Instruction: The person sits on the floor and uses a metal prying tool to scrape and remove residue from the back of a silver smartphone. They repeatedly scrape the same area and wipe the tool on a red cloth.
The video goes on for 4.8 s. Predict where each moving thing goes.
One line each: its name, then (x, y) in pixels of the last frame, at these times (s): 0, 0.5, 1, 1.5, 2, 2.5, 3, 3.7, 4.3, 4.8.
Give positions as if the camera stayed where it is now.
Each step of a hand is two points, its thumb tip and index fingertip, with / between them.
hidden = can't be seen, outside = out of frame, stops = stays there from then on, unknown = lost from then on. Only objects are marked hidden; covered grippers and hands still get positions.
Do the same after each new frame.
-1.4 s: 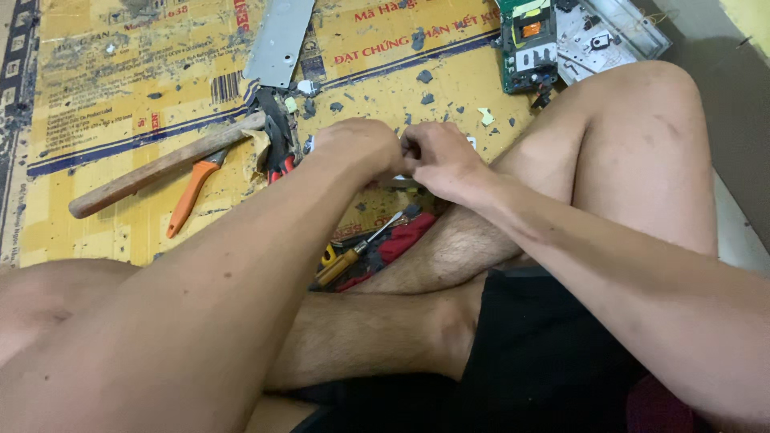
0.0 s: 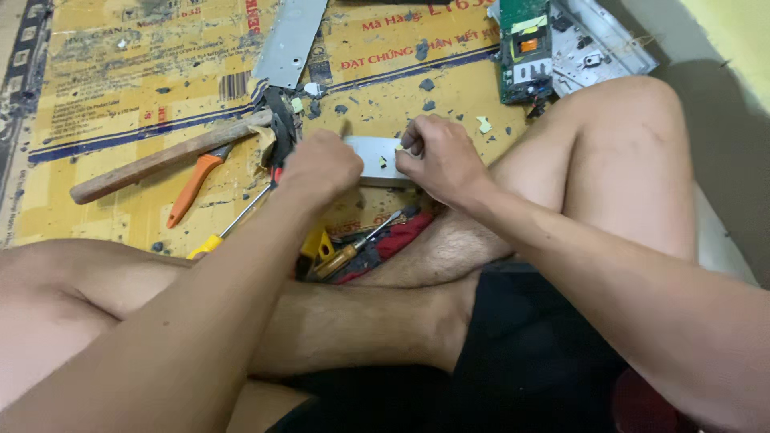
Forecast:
yellow utility knife: (312, 238) (325, 212) (325, 228) (333, 229) (248, 216) (242, 248) stops
yellow-handled metal file: (325, 248) hidden hidden hidden hidden (286, 240) (338, 246) (378, 202) (386, 191) (371, 191)
small component with yellow tape: (401, 149) (387, 192) (399, 179) (410, 165) (414, 166) (408, 174) (403, 181) (392, 181) (394, 188) (392, 192)
left hand: (350, 155)/(339, 167) (382, 189)/(384, 187) (374, 208)/(372, 204) (347, 225)/(322, 220) (325, 225)/(321, 216) (300, 224)/(294, 204) (352, 204)/(343, 179) (380, 202)/(384, 185) (382, 204)/(385, 179) (364, 194)/(373, 182)
right hand: (397, 155)/(410, 146) (381, 202)/(387, 191) (392, 196)/(386, 195) (417, 163)/(407, 157) (417, 164)/(412, 156) (409, 173)/(404, 166) (405, 182)/(392, 176) (399, 187)/(397, 173) (396, 189)/(399, 175) (392, 188)/(395, 181)

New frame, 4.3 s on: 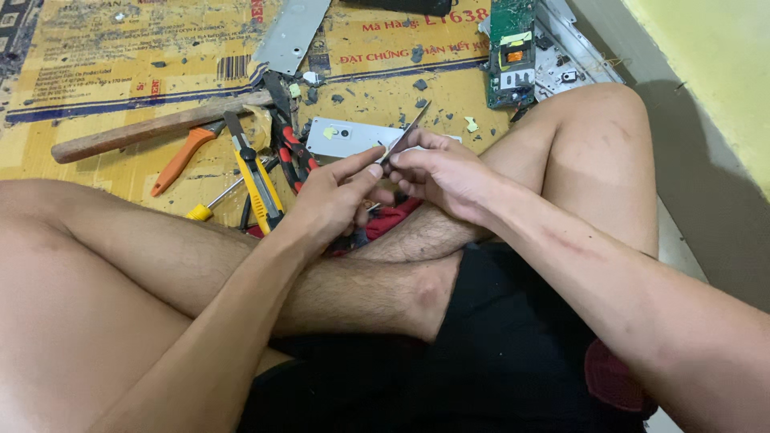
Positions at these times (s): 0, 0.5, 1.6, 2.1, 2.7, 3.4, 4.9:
yellow-handled metal file: (380, 162) (367, 160) (338, 146) (335, 146) (359, 157) (382, 168) (385, 166)
left hand: (377, 170)/(380, 152) (361, 159)/(369, 152) (331, 141)/(338, 141) (332, 147)/(342, 141) (351, 151)/(367, 185) (377, 170)/(382, 156) (382, 169)/(386, 155)
right hand: (390, 162)/(393, 151) (386, 161)/(389, 156) (390, 162)/(386, 151) (389, 161)/(385, 151) (391, 162)/(388, 148) (388, 164)/(403, 145) (390, 162)/(414, 148)

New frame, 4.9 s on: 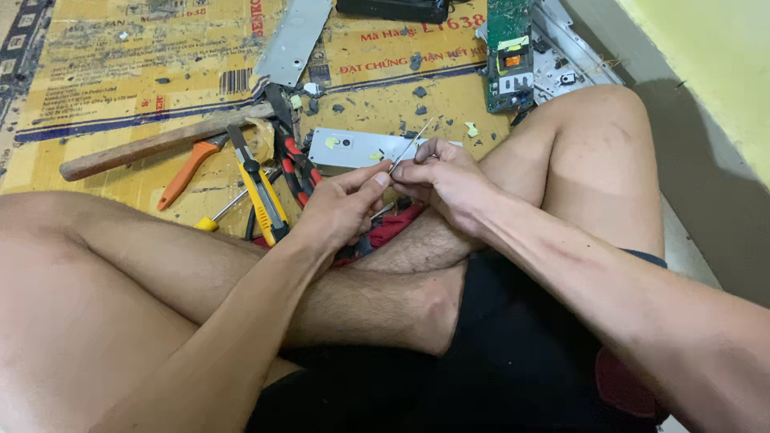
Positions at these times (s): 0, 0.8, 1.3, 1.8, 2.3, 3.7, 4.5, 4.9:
yellow-handled metal file: (386, 176) (372, 174) (342, 174) (342, 175) (344, 177) (336, 174) (345, 175) (342, 174)
small component with yellow tape: (392, 176) (384, 163) (377, 176) (375, 182) (373, 186) (377, 180) (385, 179) (383, 179)
left hand: (384, 179)/(388, 165) (368, 163)/(377, 156) (371, 181)/(370, 186) (371, 183)/(371, 185) (367, 186)/(372, 190) (366, 182)/(366, 175) (383, 184)/(380, 179) (370, 177)/(371, 183)
right hand: (391, 171)/(415, 156) (383, 164)/(400, 152) (374, 180)/(374, 167) (375, 189)/(376, 181) (374, 191)/(374, 188) (381, 175)/(377, 188) (388, 164)/(384, 173) (394, 150)/(389, 156)

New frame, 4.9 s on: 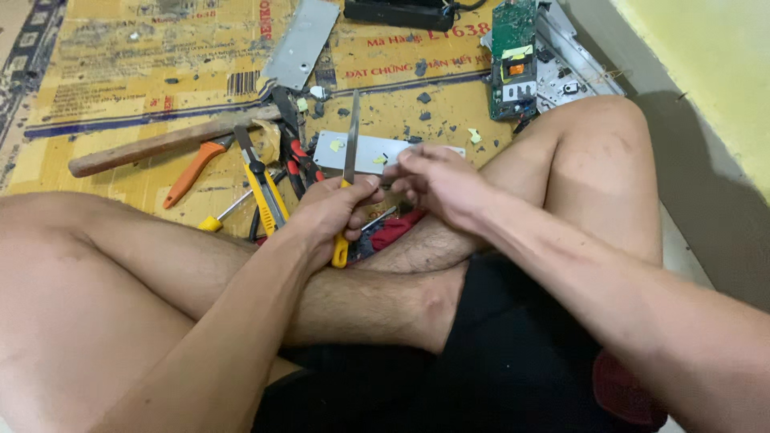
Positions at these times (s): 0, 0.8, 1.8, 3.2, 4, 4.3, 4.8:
yellow-handled metal file: (348, 178) (346, 178) (337, 165) (323, 175) (353, 180) (361, 167) (376, 182)
small component with yellow tape: (387, 184) (398, 162) hidden (395, 163) (395, 146) (397, 157) (387, 167)
left hand: (375, 181)/(375, 187) (337, 158)/(358, 172) (337, 181)/(330, 185) (329, 175)/(318, 174) (359, 171)/(356, 174) (356, 163)/(367, 162) (380, 184)/(380, 165)
right hand: (399, 155)/(394, 161) (395, 171)/(396, 157) (411, 140)/(414, 134) (399, 164)/(394, 156) (397, 148)/(393, 150) (400, 158)/(391, 165) (391, 165)/(387, 174)

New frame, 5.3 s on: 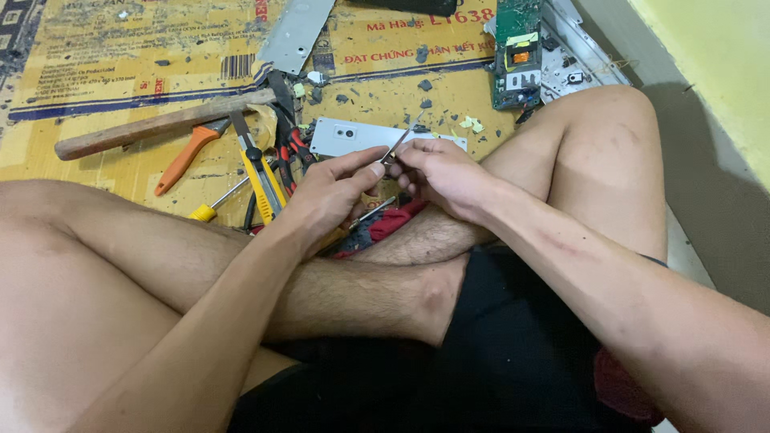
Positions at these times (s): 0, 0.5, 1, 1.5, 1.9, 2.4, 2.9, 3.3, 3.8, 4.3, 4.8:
left hand: (379, 169)/(383, 152) (377, 172)/(378, 153) (383, 173)/(383, 155) (385, 172)/(386, 152) (389, 174)/(389, 154) (388, 169)/(384, 145) (390, 169)/(389, 149) (385, 168)/(387, 150) (377, 161)/(383, 147) (381, 162)/(385, 149) (368, 154)/(365, 140)

